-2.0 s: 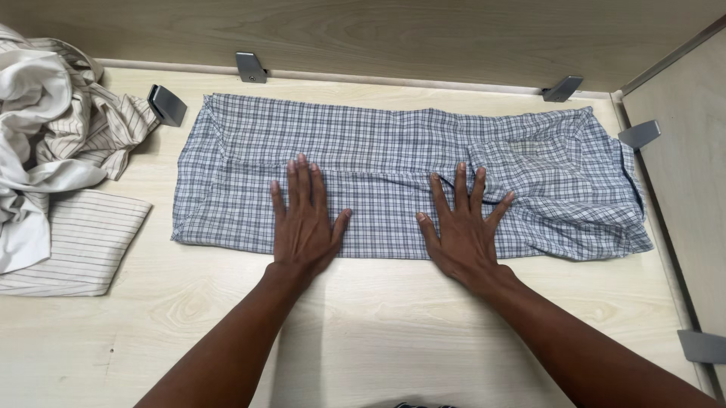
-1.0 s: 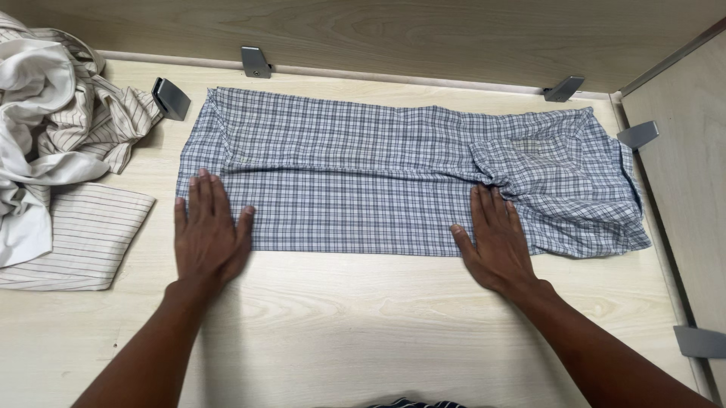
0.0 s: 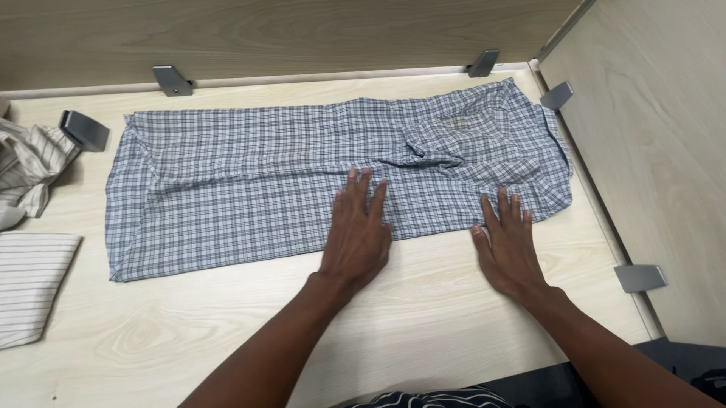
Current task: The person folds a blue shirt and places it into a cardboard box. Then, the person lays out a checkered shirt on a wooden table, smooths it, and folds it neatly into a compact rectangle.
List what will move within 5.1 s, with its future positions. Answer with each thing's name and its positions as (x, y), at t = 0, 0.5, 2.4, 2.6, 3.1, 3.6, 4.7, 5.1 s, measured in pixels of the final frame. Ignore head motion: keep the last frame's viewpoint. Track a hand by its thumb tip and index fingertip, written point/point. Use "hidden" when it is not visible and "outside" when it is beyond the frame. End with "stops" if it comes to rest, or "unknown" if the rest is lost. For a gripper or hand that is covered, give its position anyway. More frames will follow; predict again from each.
blue and white checkered shirt: (346, 178) (347, 177) (373, 178) (353, 170) (353, 180) (348, 184) stops
left hand: (387, 223)/(379, 182) (460, 176)/(462, 147) (465, 63)/(485, 22) (476, 103)/(443, 82) (435, 149)/(422, 122) (493, 209)/(501, 177) (444, 209)/(451, 179) (375, 221)/(355, 183)
right hand: (474, 227)/(485, 196) (513, 162)/(534, 157) (547, 184)/(568, 180) (559, 176)/(564, 186) (556, 180)/(563, 192) (493, 202)/(501, 172) (465, 200)/(476, 170) (491, 203)/(514, 173)

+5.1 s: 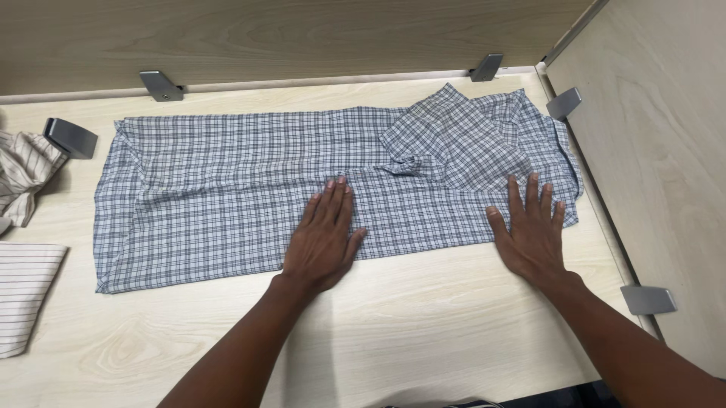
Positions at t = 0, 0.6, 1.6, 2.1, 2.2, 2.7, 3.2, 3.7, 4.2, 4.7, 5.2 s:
blue and white checkered shirt: (340, 186) (340, 186) (348, 202) (351, 211) (351, 211) (351, 211) (345, 205) (340, 209) (355, 210) (359, 212) (350, 210)
left hand: (365, 227)/(346, 186) (222, 228)/(176, 195) (185, 254)/(131, 228) (180, 254)/(134, 237) (181, 246)/(147, 230) (405, 183)/(384, 185) (414, 165)/(381, 143) (414, 181)/(378, 144) (428, 201)/(423, 190) (440, 195)/(435, 184) (431, 208)/(411, 193)
right hand: (487, 211)/(513, 179) (487, 214)/(512, 182) (492, 228)/(516, 195) (517, 228)/(533, 204) (524, 218)/(537, 199) (508, 159)/(509, 141) (494, 134)/(494, 138) (508, 147)/(511, 134) (526, 174)/(522, 148) (552, 174)/(545, 176) (532, 192)/(540, 178)

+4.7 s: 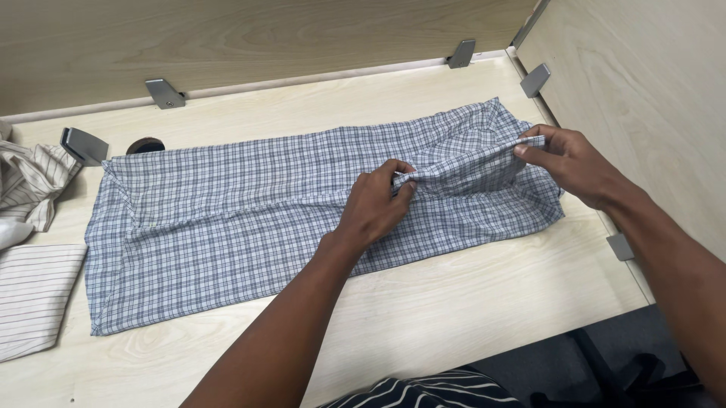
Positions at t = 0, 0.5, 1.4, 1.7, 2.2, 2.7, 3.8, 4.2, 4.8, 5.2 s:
blue and white checkered shirt: (331, 207) (325, 207) (326, 212) (326, 207) (326, 208) (326, 209) (325, 212) (327, 214) (320, 215) (315, 221)
left hand: (413, 185)/(408, 175) (407, 198)/(388, 186) (414, 190)/(435, 172) (425, 215)/(445, 206) (431, 218)/(461, 200) (425, 232)/(449, 190) (417, 188)/(396, 196) (404, 192)/(384, 180) (392, 179)/(378, 160) (376, 161)/(375, 152)
right hand: (518, 153)/(513, 156) (503, 173)/(511, 159) (491, 183)/(508, 179) (483, 169)/(498, 180) (489, 112)/(485, 115) (493, 78)/(482, 80) (497, 171)/(512, 157) (498, 169)/(500, 146) (481, 152)/(479, 139) (479, 132)/(470, 122)

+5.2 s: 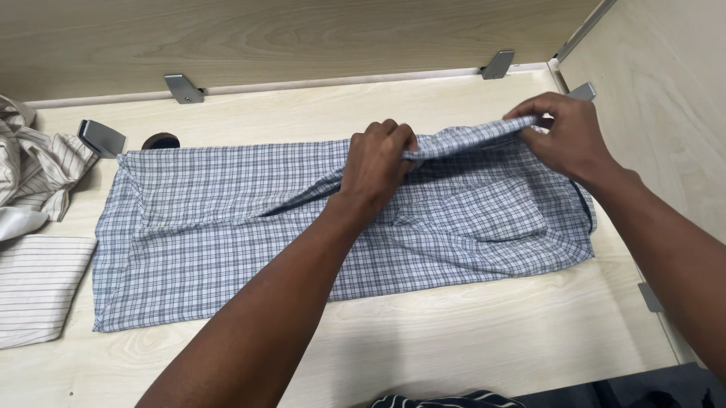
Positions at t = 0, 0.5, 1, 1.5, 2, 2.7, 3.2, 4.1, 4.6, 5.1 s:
blue and white checkered shirt: (344, 219) (349, 218) (346, 223) (354, 224) (352, 227) (360, 227) (358, 228) (353, 232) stops
left hand: (407, 160)/(407, 151) (421, 213)/(421, 199) (487, 211)/(487, 196) (491, 200)/(502, 193) (478, 229)/(492, 213) (437, 237)/(435, 204) (453, 213)/(439, 211) (447, 176)/(415, 143) (364, 182)/(337, 150) (292, 183)/(269, 154)
right hand: (518, 137)/(509, 125) (537, 211)/(519, 194) (529, 215)/(544, 205) (533, 199)/(528, 196) (538, 177)/(543, 167) (521, 210)/(535, 194) (513, 194)/(519, 184) (468, 165)/(490, 136) (454, 171)/(472, 136) (436, 166)/(456, 137)

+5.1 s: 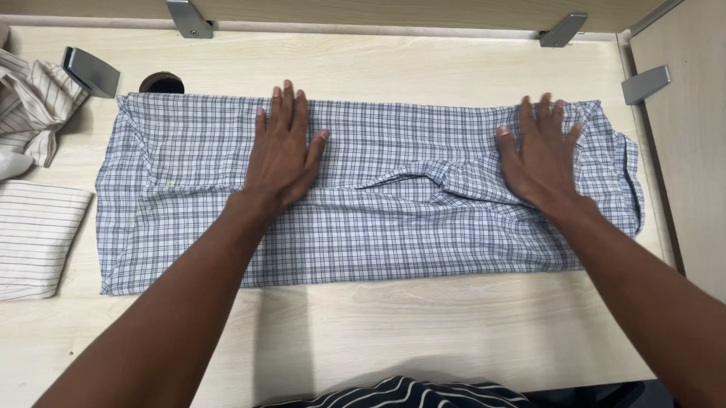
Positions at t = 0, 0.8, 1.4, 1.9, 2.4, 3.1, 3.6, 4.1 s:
blue and white checkered shirt: (369, 193) (395, 201) (383, 208) (383, 208) (365, 209) (363, 212) (374, 207) (427, 193)
left hand: (324, 134)/(299, 95) (266, 187)/(240, 152) (235, 209)/(215, 171) (158, 211)/(135, 184) (137, 253)/(111, 249) (129, 178)/(137, 198) (156, 169)/(142, 145) (252, 147)/(240, 100)
right hand: (494, 135)/(520, 102) (484, 166)/(501, 135) (271, 238)/(290, 187) (192, 278)/(210, 215) (142, 351)/(159, 304) (135, 313)/(150, 292) (167, 309)/(178, 288) (271, 287)/(274, 278)

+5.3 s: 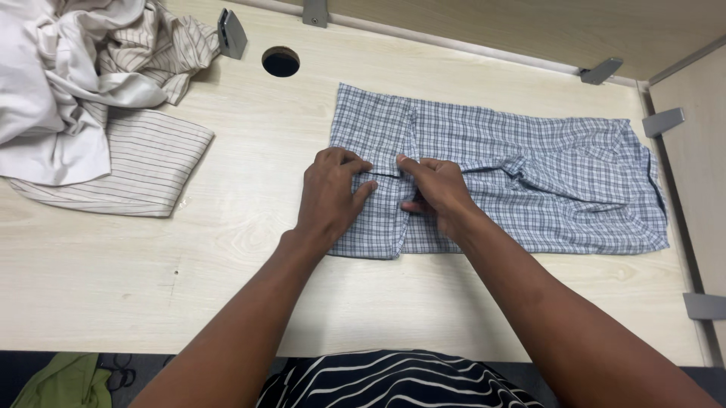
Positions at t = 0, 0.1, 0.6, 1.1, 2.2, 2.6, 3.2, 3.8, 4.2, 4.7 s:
blue and white checkered shirt: (495, 180) (494, 182) (491, 184) (479, 180) (477, 178) (477, 177) (493, 184) stops
left hand: (373, 188)/(366, 170) (372, 184)/(365, 171) (369, 189)/(360, 172) (392, 256)/(374, 222) (381, 247)/(383, 244) (388, 212)/(384, 199) (383, 189)/(379, 157) (380, 188)/(381, 165) (379, 196)/(377, 160) (379, 195)/(376, 160)
right hand: (401, 161)/(406, 180) (391, 161)/(410, 166) (403, 135)/(417, 130) (383, 104)/(390, 106) (380, 98)/(386, 93) (391, 124)/(401, 119) (394, 169)/(400, 183) (388, 170)/(402, 145) (369, 187)/(388, 152) (369, 223)/(388, 185)

